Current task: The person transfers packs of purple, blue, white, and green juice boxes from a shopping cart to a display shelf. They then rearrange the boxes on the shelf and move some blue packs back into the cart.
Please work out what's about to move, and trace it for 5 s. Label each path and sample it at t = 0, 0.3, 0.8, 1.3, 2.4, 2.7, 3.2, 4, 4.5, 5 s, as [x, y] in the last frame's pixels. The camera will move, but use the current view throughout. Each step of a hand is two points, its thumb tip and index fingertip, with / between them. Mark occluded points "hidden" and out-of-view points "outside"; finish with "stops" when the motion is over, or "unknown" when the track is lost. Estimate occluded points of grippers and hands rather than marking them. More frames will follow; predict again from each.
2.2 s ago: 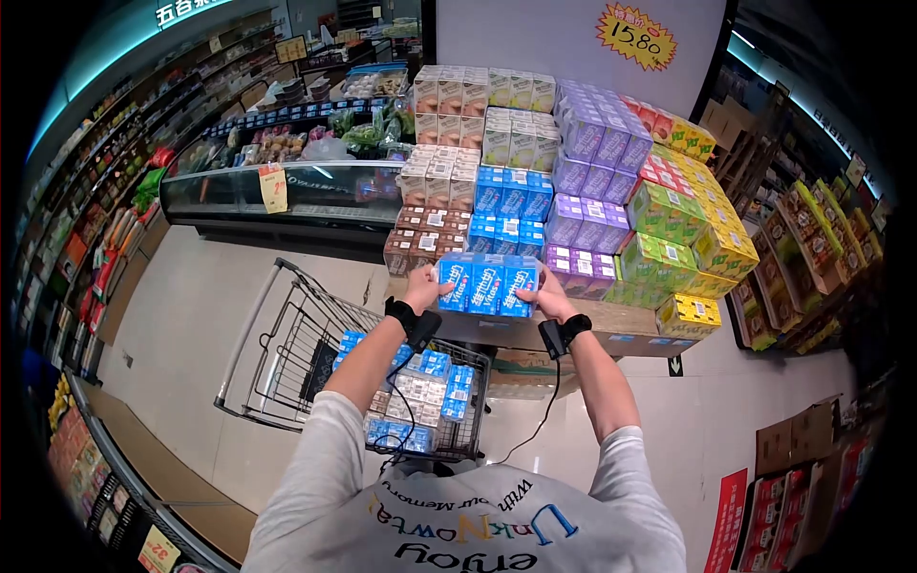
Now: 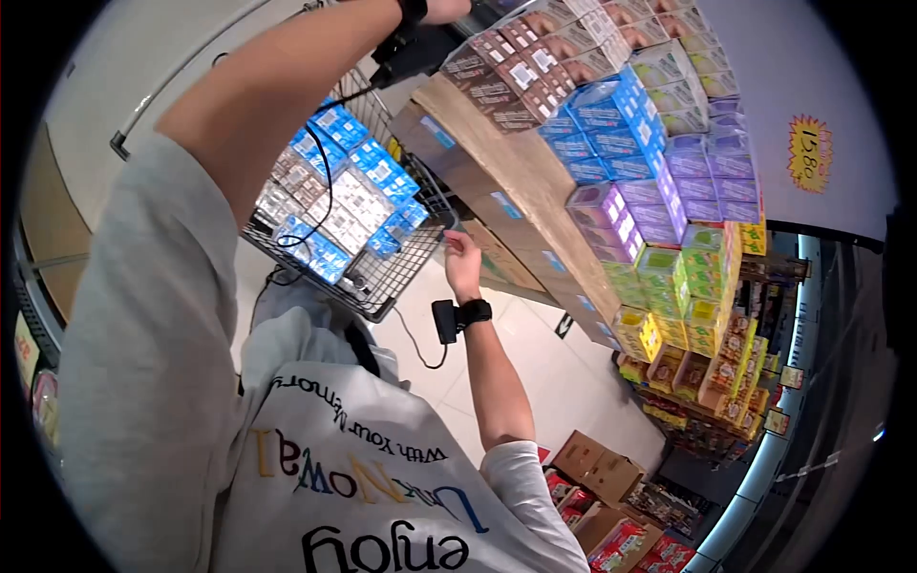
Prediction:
blue Vitasoy drink pack: [312, 249] [312, 249] [317, 241] [315, 253] [343, 205] [349, 202] [386, 240] [502, 345] [518, 373] [514, 372]
left hand: [454, 12]/[450, 9] [287, 178]/[284, 178] [299, 218]/[285, 224] [300, 225]/[288, 225] [323, 197]/[321, 198] [333, 200]/[329, 199] [370, 190]/[378, 204] [507, 296]/[505, 307] [527, 329]/[526, 341] [521, 326]/[521, 340]
right hand: [452, 243]/[447, 229] [385, 258]/[384, 250] [352, 248]/[344, 255] [334, 260]/[340, 268] [337, 219]/[375, 203] [346, 228]/[377, 208] [417, 248]/[419, 238] [529, 373]/[516, 354] [535, 399]/[528, 388] [530, 399]/[525, 389]

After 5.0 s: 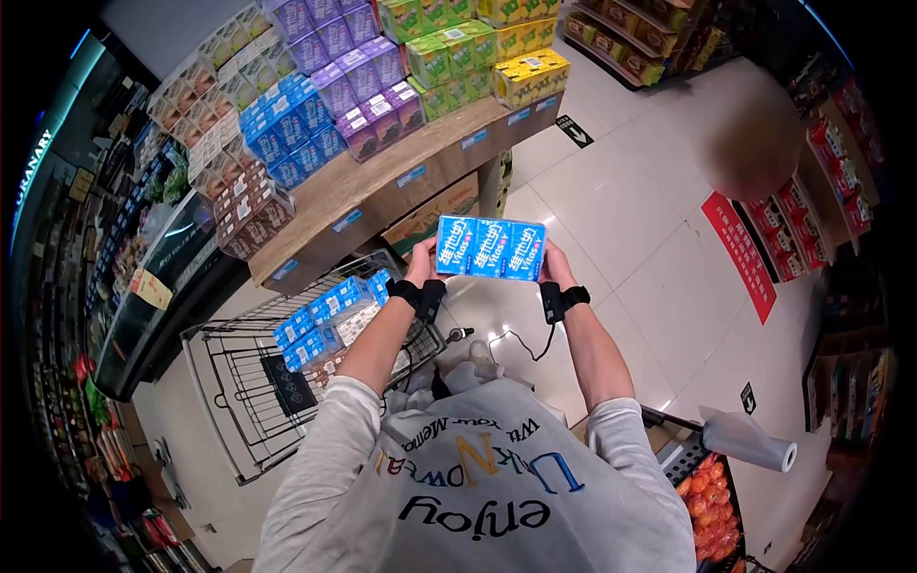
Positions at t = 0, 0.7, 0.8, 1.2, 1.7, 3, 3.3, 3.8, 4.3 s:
blue Vitasoy drink pack: [490, 248] [478, 244] [471, 239] [406, 178] [300, 89] [201, 109] stops
metal shopping cart: [308, 361] [308, 361] [308, 361] [308, 361] [308, 361] [291, 335] [284, 346] [285, 366] [272, 381]
left hand: [434, 234]/[449, 237] [411, 220]/[432, 230] [404, 216]/[423, 226] [322, 166]/[332, 165] [225, 113]/[220, 105] [310, 381]/[311, 377] [301, 401]/[307, 399] [238, 401]/[241, 397] [213, 394]/[202, 376]
right hand: [542, 231]/[528, 235] [524, 218]/[507, 225] [508, 211]/[490, 218] [392, 162]/[399, 144] [270, 64]/[269, 50] [382, 378]/[383, 372] [375, 386]/[379, 379] [387, 423]/[391, 410] [383, 471]/[386, 460]

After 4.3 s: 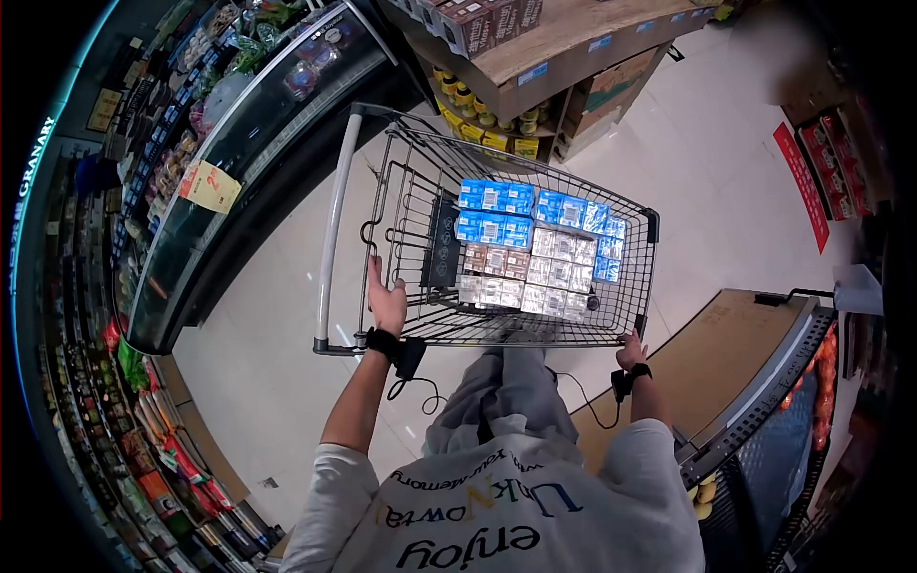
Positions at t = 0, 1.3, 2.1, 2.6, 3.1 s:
metal shopping cart: [494, 246] [502, 148] [566, 97] stops
blue and green drink pack: [494, 231] [534, 215] [564, 215] [561, 141] [495, 103]
left hand: [396, 279]/[371, 254] [420, 157]/[431, 142] [511, 74]/[522, 77] [501, 97]/[506, 114] [435, 74]/[453, 94]
right hand: [621, 350]/[618, 337] [532, 220]/[552, 199] [563, 189]/[572, 206] [564, 101]/[556, 124] [457, 84]/[468, 93]

